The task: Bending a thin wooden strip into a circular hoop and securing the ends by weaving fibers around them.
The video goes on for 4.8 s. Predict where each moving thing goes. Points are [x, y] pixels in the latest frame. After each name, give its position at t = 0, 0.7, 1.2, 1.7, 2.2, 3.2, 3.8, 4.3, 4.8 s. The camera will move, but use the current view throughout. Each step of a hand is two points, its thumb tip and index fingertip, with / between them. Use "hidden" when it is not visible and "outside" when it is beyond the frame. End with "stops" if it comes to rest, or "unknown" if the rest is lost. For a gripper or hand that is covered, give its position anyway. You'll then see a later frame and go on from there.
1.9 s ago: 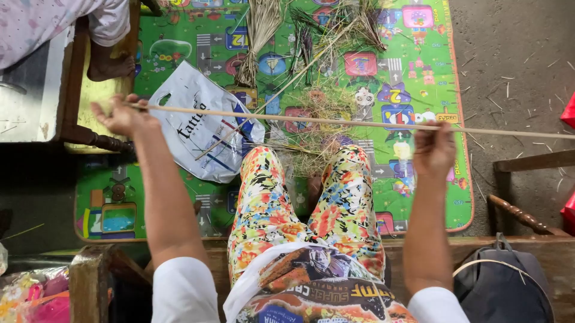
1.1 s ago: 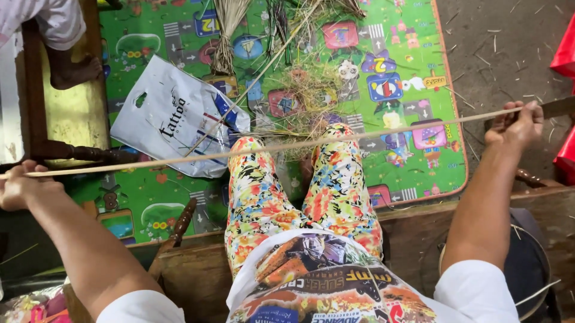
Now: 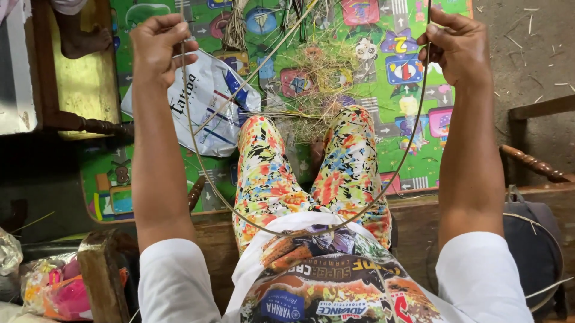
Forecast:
thin flexible wooden strip: [301, 234] [304, 265] [313, 267] [319, 268] [314, 268] [313, 269] [311, 268] [308, 267] [306, 161]
left hand: [187, 28]/[183, 21] [220, 52]/[222, 46] [245, 59]/[243, 53] [285, 72]/[286, 70] [289, 103]/[294, 92] [289, 114]/[299, 108] [292, 114]/[300, 107] [286, 113]/[293, 110] [297, 48]/[307, 51]
right hand: [425, 30]/[425, 12] [388, 54]/[386, 24] [364, 66]/[353, 41] [330, 98]/[304, 83] [322, 108]/[300, 104] [312, 109]/[313, 111] [314, 107]/[315, 106] [325, 107]/[312, 106] [340, 46]/[338, 38]

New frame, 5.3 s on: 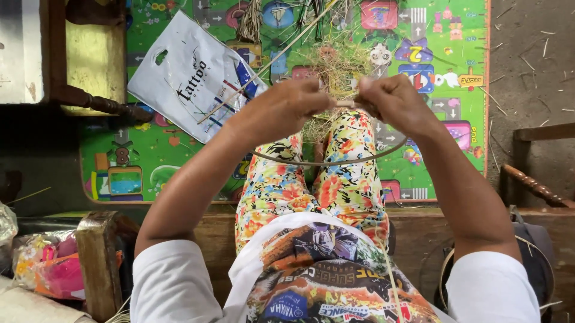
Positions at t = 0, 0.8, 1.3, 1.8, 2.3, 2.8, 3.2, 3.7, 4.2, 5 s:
thin flexible wooden strip: [319, 163] [325, 153] [323, 152] [324, 151] [319, 151] [315, 152] [316, 152] [317, 151] [315, 150] [374, 146]
left hand: [314, 108]/[317, 115] [308, 110]/[347, 110] [302, 122]/[329, 124] [307, 130]/[332, 128] [310, 99]/[309, 118] [320, 127]/[311, 132] [316, 128]/[300, 134] [312, 123]/[313, 130] [336, 122]/[337, 136] [250, 45]/[252, 48]
right hand: [365, 86]/[361, 112] [356, 104]/[366, 118] [343, 115]/[358, 129] [348, 121]/[361, 135] [353, 112]/[365, 129] [347, 122]/[358, 135] [347, 125]/[357, 138] [350, 117]/[359, 132] [346, 120]/[357, 133] [416, 76]/[397, 86]

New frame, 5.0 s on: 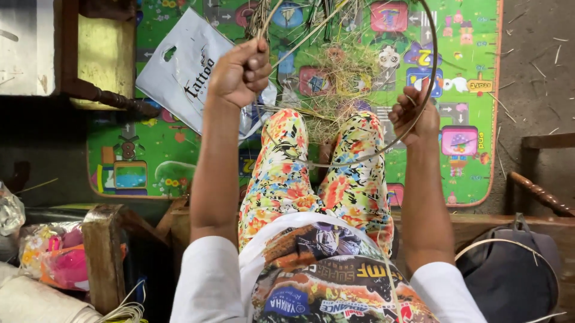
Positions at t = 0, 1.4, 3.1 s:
thin flexible wooden strip: [382, 150] [393, 129] [330, 155]
left hand: [260, 45]/[262, 49] [291, 49]/[296, 62] [331, 106]/[332, 123]
right hand: [426, 80]/[406, 90] [399, 108]/[377, 105] [385, 99]/[375, 113]

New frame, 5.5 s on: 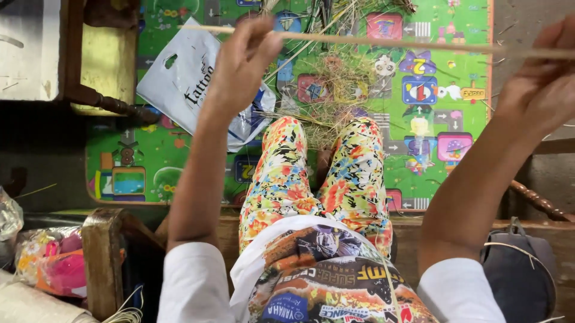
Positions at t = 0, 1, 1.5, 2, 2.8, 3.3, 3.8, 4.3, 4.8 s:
thin flexible wooden strip: [413, 45] [304, 157] [296, 167] [301, 182] [326, 277] [309, 274] [317, 272] stops
left hand: [278, 38]/[274, 20] [29, 116]/[40, 117] [10, 122]/[32, 129] [51, 96]/[44, 94] [241, 53]/[238, 42] [259, 65]/[260, 59] [271, 58]/[272, 49] [310, 85]/[309, 81] [306, 105]/[315, 94]
right hand: outside [564, 152]/[557, 160] [574, 167]/[557, 168] [552, 131]/[561, 122] [412, 68]/[411, 70] [379, 95]/[373, 74] [382, 81]/[378, 52] [346, 119]/[328, 97] [343, 124]/[323, 110]

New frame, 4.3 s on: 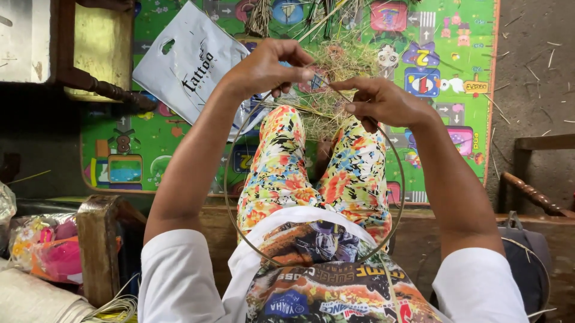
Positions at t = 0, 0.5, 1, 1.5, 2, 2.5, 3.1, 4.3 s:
thin flexible wooden strip: [314, 269] [313, 270] [311, 269] [313, 269] [338, 170] [331, 160] [333, 158] [328, 146]
left hand: [311, 73]/[311, 69] [306, 94]/[316, 83] [299, 112]/[314, 105] [308, 119]/[319, 113] [345, 51]/[329, 70] [313, 100]/[329, 104] [309, 118]/[337, 119] [322, 117]/[331, 120]
right hand: [348, 110]/[330, 87] [345, 115]/[324, 100] [340, 115]/[331, 106] [342, 116]/[338, 117] [383, 58]/[384, 63] [359, 103]/[362, 105] [352, 115]/[363, 129] [354, 110]/[365, 124]

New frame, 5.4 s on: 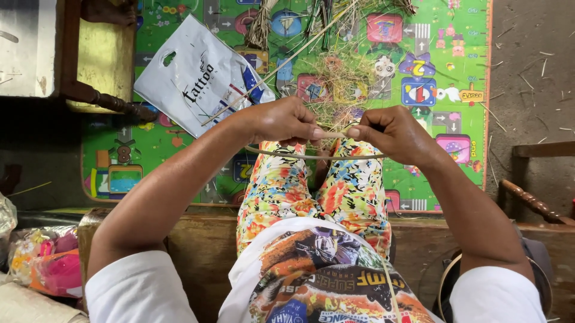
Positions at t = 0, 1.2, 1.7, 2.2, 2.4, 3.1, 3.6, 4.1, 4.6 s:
thin pale binding fiber: [392, 287] [392, 287] [392, 287] [372, 222] [366, 202] [350, 151] [325, 140] [320, 146] [318, 148]
left hand: [317, 132]/[314, 141] [314, 137]/[309, 148] [319, 133]/[318, 140] [323, 131]/[316, 142] [323, 129]/[318, 139] [321, 123]/[322, 128] stops
right hand: [351, 129]/[362, 144] [348, 142]/[360, 152] [351, 137]/[361, 147] outside/[389, 313] [405, 318]/[386, 313] [353, 148]/[349, 166] [321, 141]/[322, 159] [314, 147]/[319, 162] [321, 148]/[321, 150]

